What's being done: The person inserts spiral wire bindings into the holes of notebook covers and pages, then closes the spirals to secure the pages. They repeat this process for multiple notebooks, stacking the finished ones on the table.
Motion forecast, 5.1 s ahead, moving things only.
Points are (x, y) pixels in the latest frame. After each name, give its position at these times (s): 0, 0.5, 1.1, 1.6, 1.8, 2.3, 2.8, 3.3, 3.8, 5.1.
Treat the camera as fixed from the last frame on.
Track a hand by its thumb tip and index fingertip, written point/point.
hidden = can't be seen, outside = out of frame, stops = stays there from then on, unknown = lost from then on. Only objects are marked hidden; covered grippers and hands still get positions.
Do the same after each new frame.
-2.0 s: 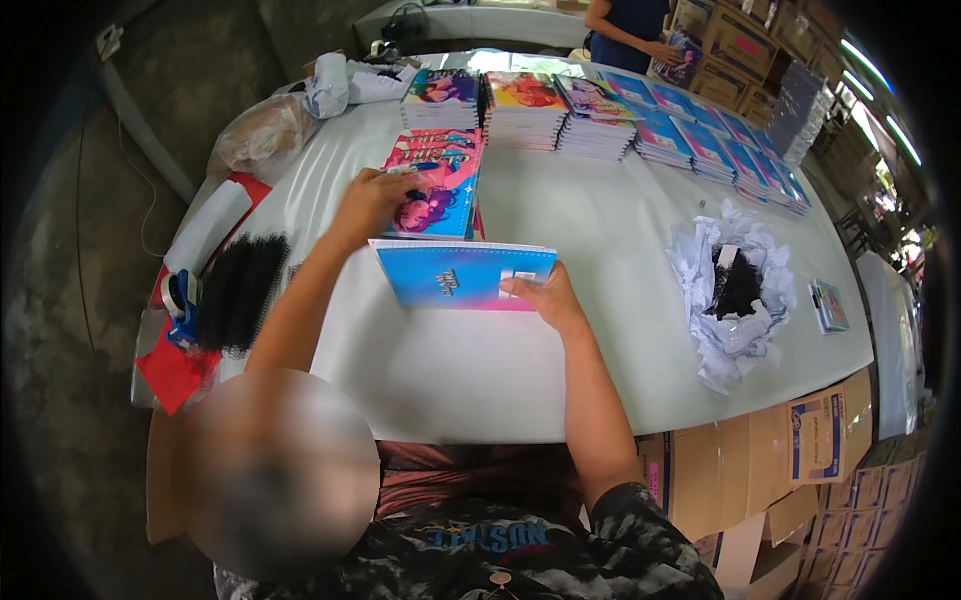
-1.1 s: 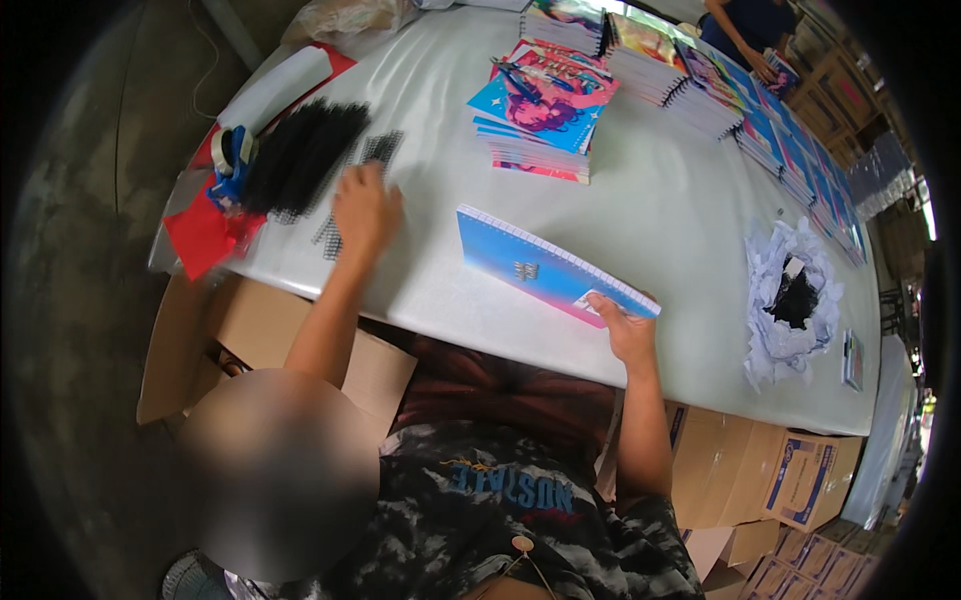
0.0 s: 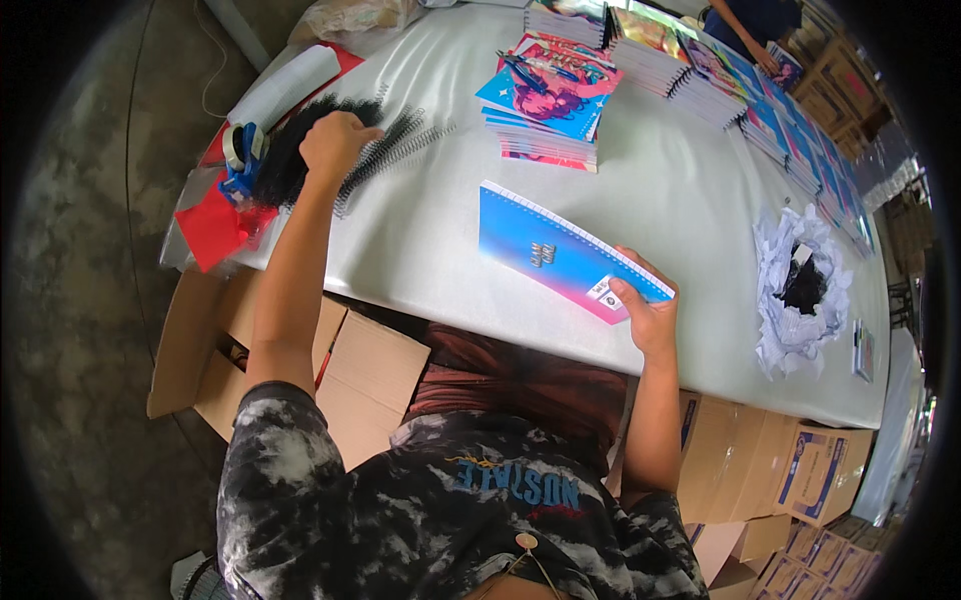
blue and pink notebook: (568, 253) (576, 246) (574, 252) (563, 258) (559, 258) (550, 260) (538, 274) (538, 293) (530, 305) (509, 257)
black spiral wire coil: hidden (481, 183) (464, 178) (477, 178) (469, 177) (469, 186) (427, 176) (414, 188) (398, 215) (461, 217)
left hand: (379, 132)/(358, 134) (476, 192)/(477, 199) (481, 183)/(484, 170) (487, 185)/(505, 150) (469, 190)/(477, 164) (457, 204)/(469, 175) (476, 335)/(496, 268) (502, 324)/(488, 235) (493, 294)/(436, 177) (535, 367)/(551, 282)
right hand: (611, 278)/(614, 247) (618, 272)/(622, 243) (616, 276)/(616, 251) (601, 284)/(599, 260) (597, 287)/(595, 261) (589, 291)/(587, 261) (584, 300)/(577, 272) (567, 319)/(568, 291) (551, 318)/(547, 294) (540, 294)/(540, 262)

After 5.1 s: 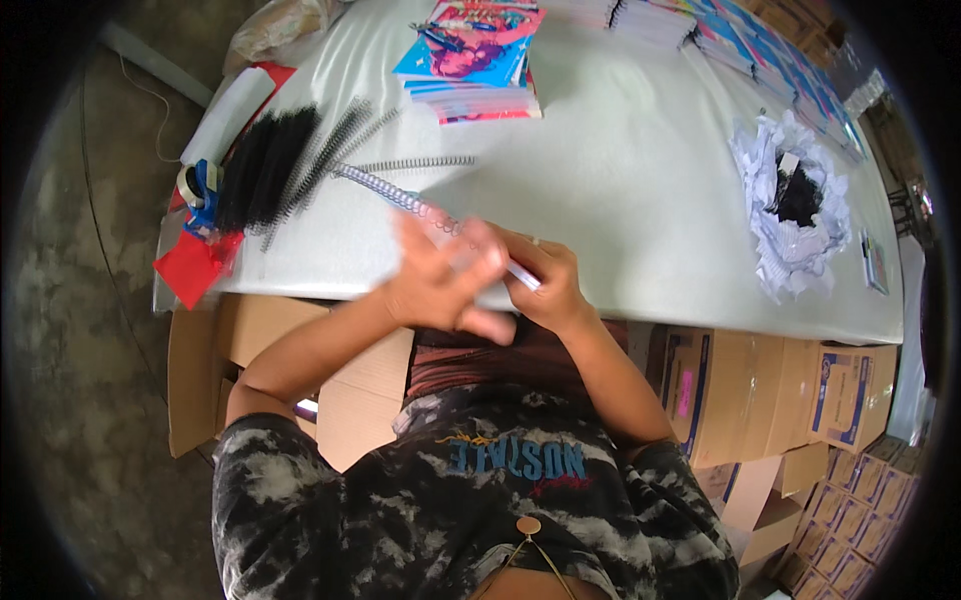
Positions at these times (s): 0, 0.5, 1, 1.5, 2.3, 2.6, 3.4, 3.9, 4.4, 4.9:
blue and pink notebook: (443, 225) (464, 212) (594, 260) (593, 232) (589, 193) stops
blue and pink notebook: (467, 49) (467, 49) (467, 49) (467, 49) (522, 4) (546, 237) (560, 234) (552, 237) (549, 240) (544, 244)
black spiral wire coil: (398, 196) (461, 194) (631, 191) (599, 180) (625, 167) stops
black spiral wire coil: (413, 162) (413, 162) (413, 162) (413, 162) (413, 162) (413, 162) (428, 130) (393, 213) (439, 169) (439, 173)
left hand: (508, 331)/(495, 240) (542, 330)/(528, 239) (530, 169)/(540, 167) (526, 171)/(515, 145) outside (450, 208)/(453, 184) (419, 140)/(423, 154) (440, 160)/(439, 165) (450, 166)/(455, 137) (451, 175)/(450, 148)
right hand: (495, 255)/(480, 222) (505, 248)/(505, 197) (583, 187)/(579, 180) (573, 189)/(581, 159) (620, 234)/(642, 190) (592, 271)/(598, 235) (607, 266)/(607, 238) (605, 270)/(600, 248) (597, 271)/(592, 246) (589, 279)/(582, 248)

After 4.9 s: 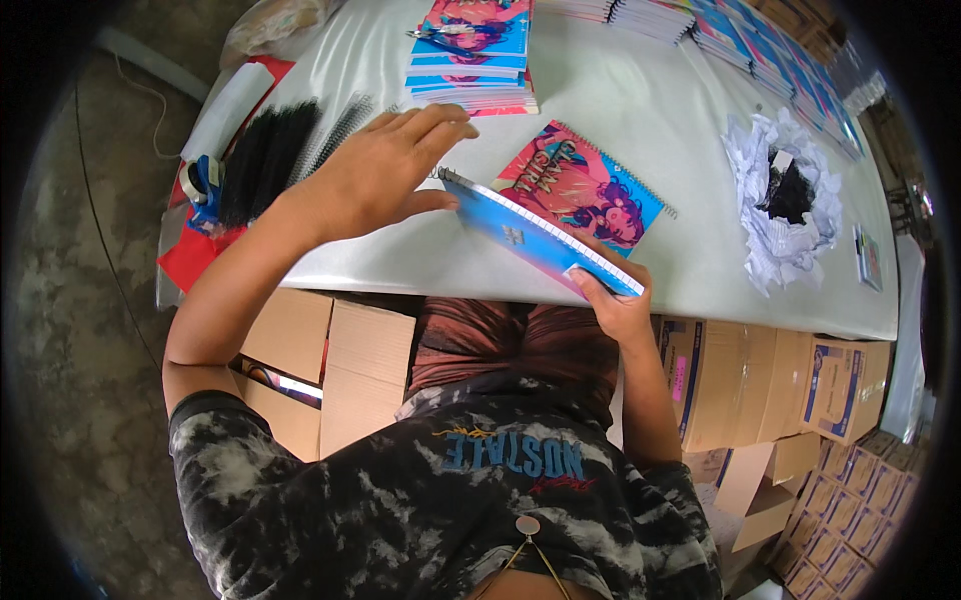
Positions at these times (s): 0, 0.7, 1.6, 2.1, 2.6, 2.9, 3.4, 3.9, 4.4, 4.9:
blue and pink notebook: (538, 238) (524, 253) (492, 287) (487, 277) (471, 248) (455, 234) (468, 273) (511, 298) (492, 277) (509, 288)
black spiral wire coil: (440, 174) (436, 183) (416, 237) (371, 201) (414, 197) (419, 196) (365, 201) (525, 222) (528, 244) (544, 274)
left hand: (451, 177)/(451, 151) (453, 211)/(443, 136) (463, 297)/(415, 190) (468, 299)/(444, 237) (491, 335)/(471, 243) (492, 342)/(477, 245) (496, 306)/(478, 223) (473, 231)/(483, 212) (465, 233)/(471, 222) (491, 257)/(495, 248)
right hand: (580, 272)/(574, 243) (565, 276)/(558, 251) (521, 295)/(519, 264) (513, 287)/(509, 257) (503, 279)/(499, 245) (505, 273)/(491, 235) (476, 279)/(463, 238) (499, 235)/(496, 199) (488, 246)/(506, 229) (506, 267)/(524, 254)

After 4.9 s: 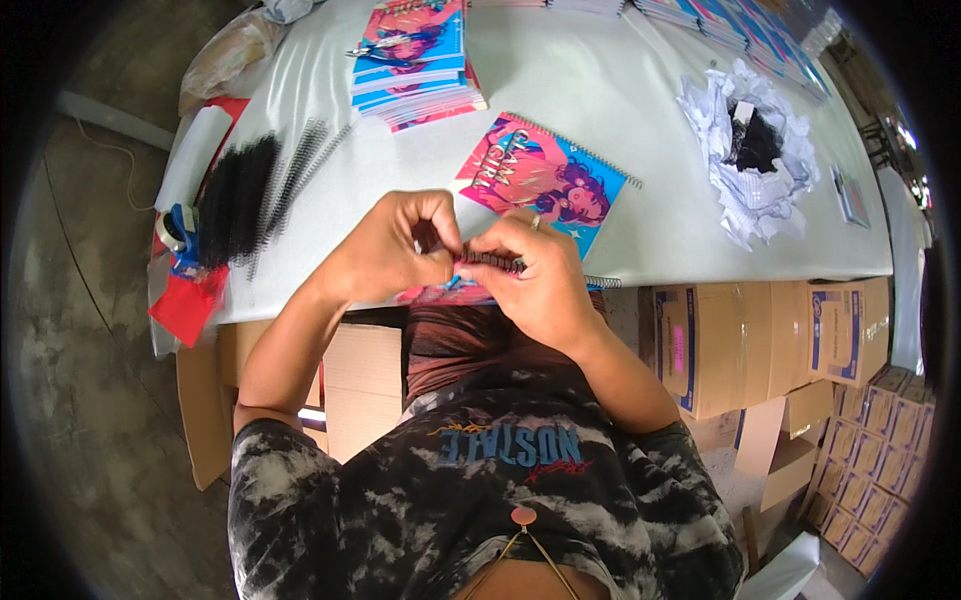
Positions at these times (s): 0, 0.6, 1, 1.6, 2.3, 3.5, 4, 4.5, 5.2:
blue and pink notebook: (473, 285) (549, 176) (578, 168) (568, 166) stops
blue and pink notebook: (411, 33) (411, 33) (411, 33) (411, 33) outside (493, 227) (499, 210) (491, 213) (486, 228)
black spiral wire coil: (510, 265) (523, 214) (564, 211) (546, 207) stops
left hand: (451, 258)/(453, 248) (465, 203)/(456, 176) (511, 210)/(507, 180) (452, 110)/(442, 70) outside (282, 157)/(273, 157) (369, 190)/(385, 196) (373, 170)/(382, 210) (377, 199)/(380, 170)
right hand: (468, 265)/(482, 249) (582, 260)/(619, 237) (605, 241)/(628, 222) (614, 241)/(637, 221) (651, 212)/(676, 190) (541, 243)/(536, 214) (543, 221)/(540, 191) (541, 228)/(540, 206) (536, 250)/(520, 225)

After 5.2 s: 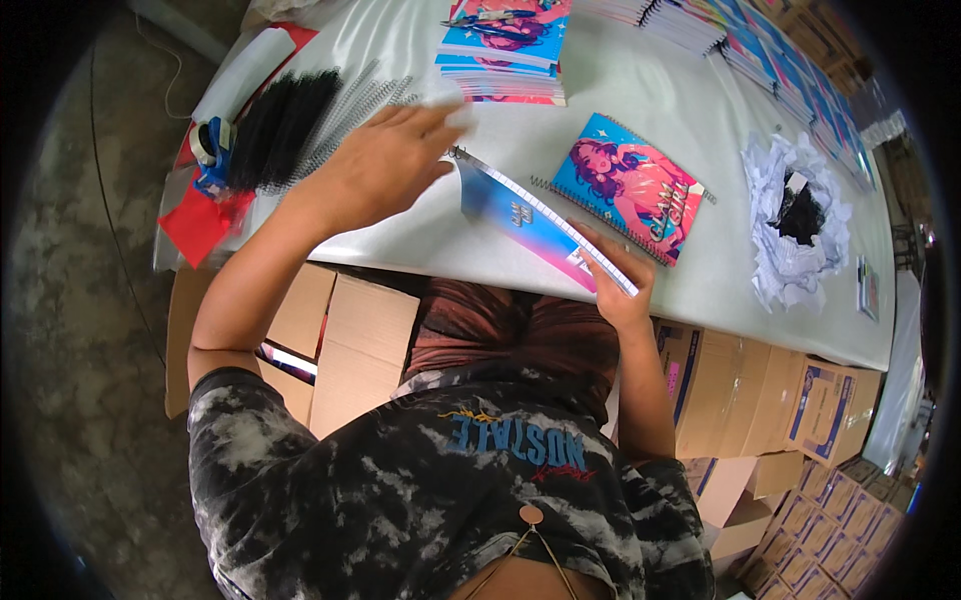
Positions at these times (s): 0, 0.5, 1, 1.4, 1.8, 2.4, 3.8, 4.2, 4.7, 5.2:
blue and pink notebook: (541, 220) (531, 234) (523, 261) (520, 264) (523, 262) (508, 244) (582, 270) (586, 260) (643, 180) (648, 183)
black spiral wire coil: (455, 153) (450, 157) (391, 158) (383, 164) (422, 186) (446, 187) (609, 220) (620, 243) (658, 142) (666, 148)
left hand: (447, 162)/(459, 134) (481, 211)/(466, 121) (476, 287)/(448, 182) (478, 278)/(442, 166) (494, 319)/(484, 231) (509, 347)/(528, 264) (560, 203)/(570, 194) (557, 203)/(569, 193) (581, 142)/(569, 127) (586, 175)/(581, 151)
right hand: (586, 256)/(579, 227) (578, 263)/(573, 235) (548, 285)/(549, 257) (542, 284)/(542, 255) (538, 280)/(540, 249) (530, 264)/(529, 229) (596, 224)/(600, 212) (589, 234)/(607, 221) (658, 237)/(686, 220) (645, 251)/(680, 241)

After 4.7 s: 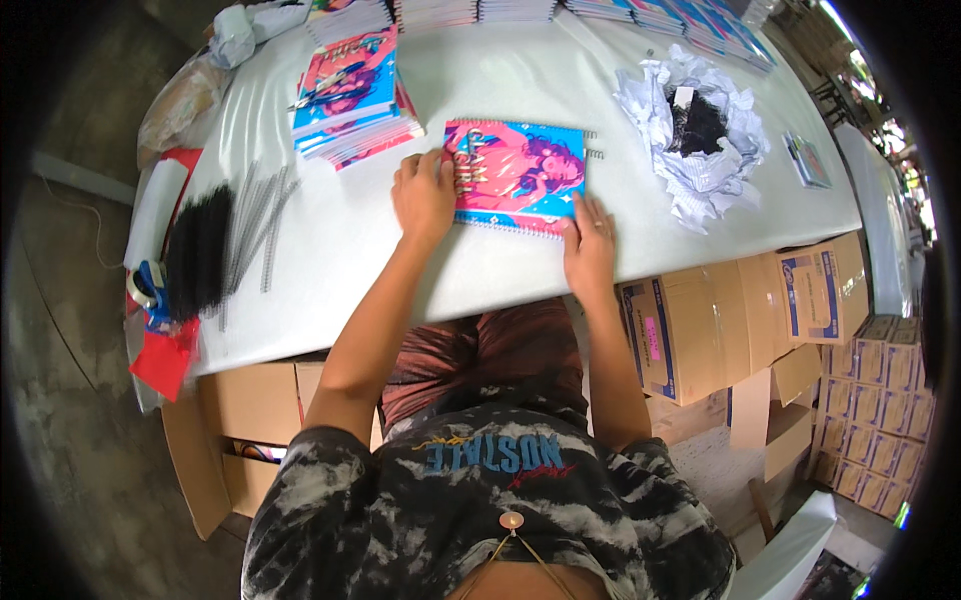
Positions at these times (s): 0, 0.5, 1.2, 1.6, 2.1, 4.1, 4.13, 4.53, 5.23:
blue and pink notebook: (347, 79) (347, 79) (336, 30) (446, 263) (444, 273) (448, 259) (448, 258) (442, 273) (418, 293)
black spiral wire coil: hidden hidden hidden (265, 233) (266, 213) (306, 253) (304, 257) (305, 267) (285, 260)
left hand: (450, 163)/(435, 153) (465, 192)/(452, 172) (272, 42)/(270, 38) (384, 276)/(376, 247) (278, 206)/(265, 202) (344, 241)/(338, 210) (346, 241)/(338, 213) (339, 256)/(334, 220) (401, 339)/(333, 274)
right hand: (558, 218)/(581, 190) (553, 237)/(583, 212) (546, 212)/(574, 179) (487, 271)/(489, 247) (493, 279)/(480, 258) (493, 276)/(475, 253) (493, 276)/(475, 253) (496, 284)/(474, 266) (455, 306)/(441, 283)

